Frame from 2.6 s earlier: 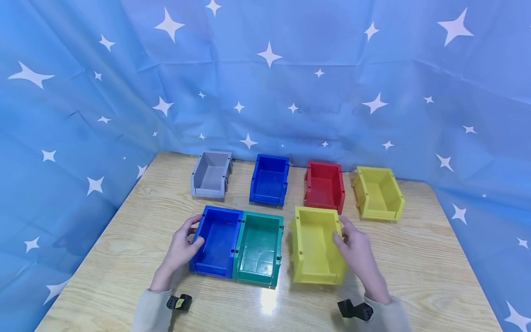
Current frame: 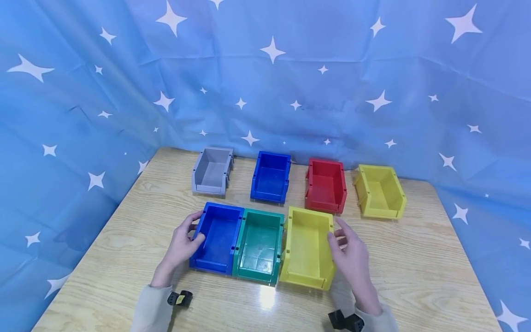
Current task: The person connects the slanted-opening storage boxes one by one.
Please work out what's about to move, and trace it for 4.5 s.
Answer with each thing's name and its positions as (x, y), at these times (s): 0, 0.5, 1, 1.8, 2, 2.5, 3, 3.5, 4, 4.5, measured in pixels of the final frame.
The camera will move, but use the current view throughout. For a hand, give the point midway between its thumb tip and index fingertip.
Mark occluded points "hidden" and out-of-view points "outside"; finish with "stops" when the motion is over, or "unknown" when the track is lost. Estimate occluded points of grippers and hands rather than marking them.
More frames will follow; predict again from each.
right hand: (340, 227) (285, 231) (265, 239) unknown

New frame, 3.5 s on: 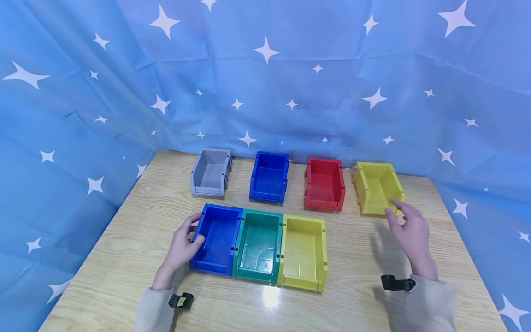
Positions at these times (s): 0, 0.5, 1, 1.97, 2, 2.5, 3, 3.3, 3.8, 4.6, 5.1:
yellow storage bin: (378, 188) (378, 188) (378, 188) (379, 188) (378, 188) (379, 188) (379, 189) (380, 190) (385, 191) (397, 198) (402, 205)
right hand: (397, 207) (416, 195) (412, 191) (406, 188) (406, 188) (405, 188) (406, 189) (407, 189) (414, 193) (427, 201) (434, 210)

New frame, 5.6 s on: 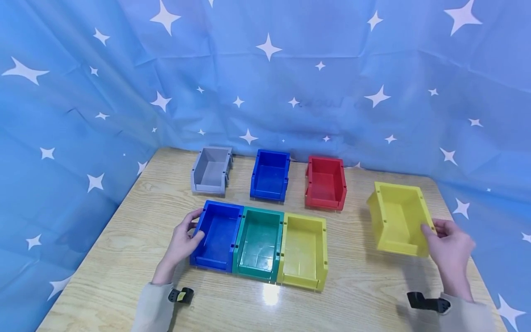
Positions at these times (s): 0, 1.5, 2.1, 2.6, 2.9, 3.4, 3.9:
yellow storage bin: (402, 219) (361, 251) stops
right hand: (435, 224) (395, 257) (392, 260) (391, 261) (390, 261) (366, 245) (317, 247)

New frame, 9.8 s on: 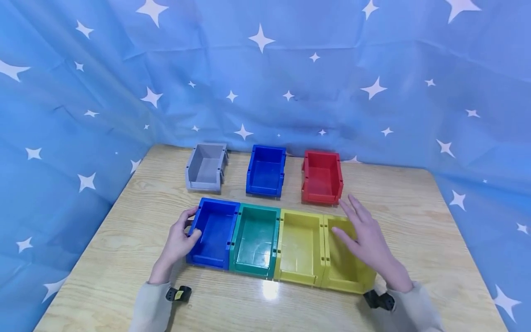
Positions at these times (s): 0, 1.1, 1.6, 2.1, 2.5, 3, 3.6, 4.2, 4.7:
red storage bin: (322, 178) (322, 178) (322, 178) (322, 178) (324, 179) (335, 181) (359, 183) (391, 191) (413, 207)
right hand: (343, 214) (354, 176) (346, 164) (341, 166) (345, 165) (356, 171) (383, 173) (417, 181) (444, 198)

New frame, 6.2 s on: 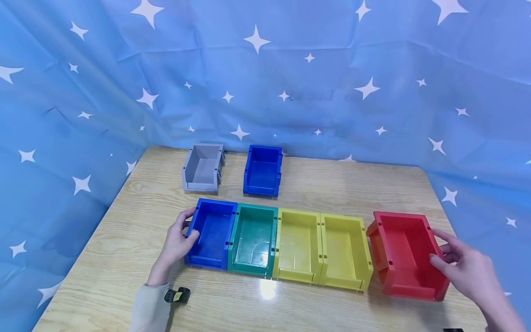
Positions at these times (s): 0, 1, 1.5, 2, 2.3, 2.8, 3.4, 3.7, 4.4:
right hand: (440, 245) (435, 243) (432, 245) (392, 240) (376, 237) (365, 236) (358, 238) (355, 240) (365, 248)

